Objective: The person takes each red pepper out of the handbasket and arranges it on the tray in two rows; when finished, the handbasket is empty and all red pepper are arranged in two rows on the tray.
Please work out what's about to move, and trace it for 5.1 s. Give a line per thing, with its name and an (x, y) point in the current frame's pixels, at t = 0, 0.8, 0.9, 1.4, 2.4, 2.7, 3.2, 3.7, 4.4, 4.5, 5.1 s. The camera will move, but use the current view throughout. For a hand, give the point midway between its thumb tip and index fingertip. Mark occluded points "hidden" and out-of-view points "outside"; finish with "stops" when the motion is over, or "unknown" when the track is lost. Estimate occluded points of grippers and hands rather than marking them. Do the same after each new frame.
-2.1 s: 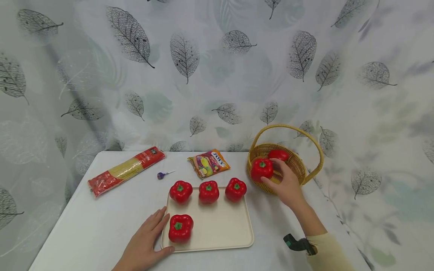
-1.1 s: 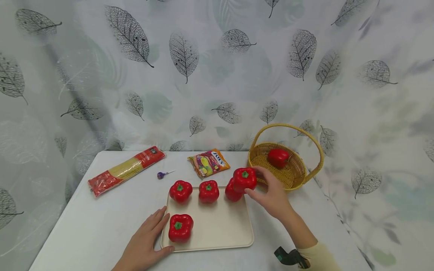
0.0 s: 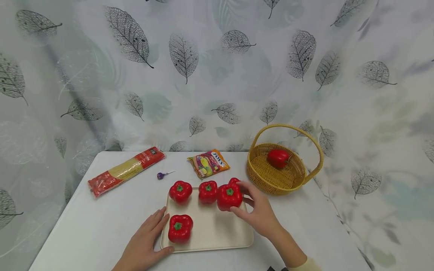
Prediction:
red bell pepper: (229, 197) (218, 210) (216, 212) (212, 218) (213, 223) stops
right hand: (234, 195) (222, 208) (221, 209) (216, 215) (216, 220) (215, 220) (221, 214) (237, 203) (263, 179) (267, 176) (276, 162)

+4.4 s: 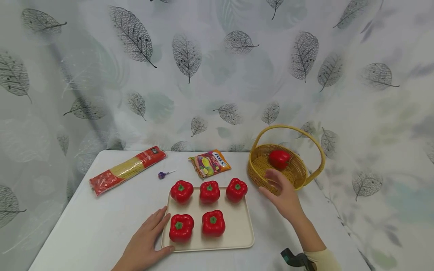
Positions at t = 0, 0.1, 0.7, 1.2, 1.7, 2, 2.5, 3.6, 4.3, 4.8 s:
right hand: (264, 180) (268, 177) (278, 163) (279, 154) (280, 151) (281, 151) (284, 153) (283, 160) (282, 158) (283, 155)

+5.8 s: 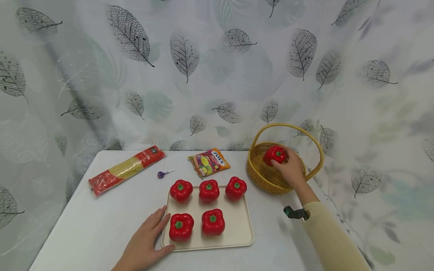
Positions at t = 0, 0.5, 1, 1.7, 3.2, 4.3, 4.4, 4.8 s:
red bell pepper: (275, 156) (274, 157) (273, 158) (271, 164) (257, 185) (247, 210) (246, 211) (243, 215)
right hand: (279, 153) (278, 153) (276, 155) (275, 162) (259, 184) (248, 209) (247, 210) (245, 215)

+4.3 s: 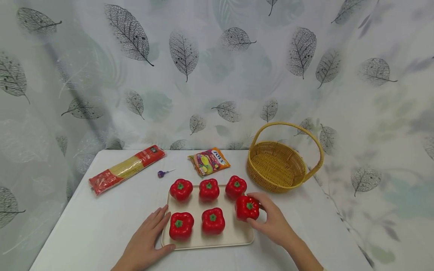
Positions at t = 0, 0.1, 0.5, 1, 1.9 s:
right hand: (248, 208) (247, 209) (245, 214) (243, 215) unknown

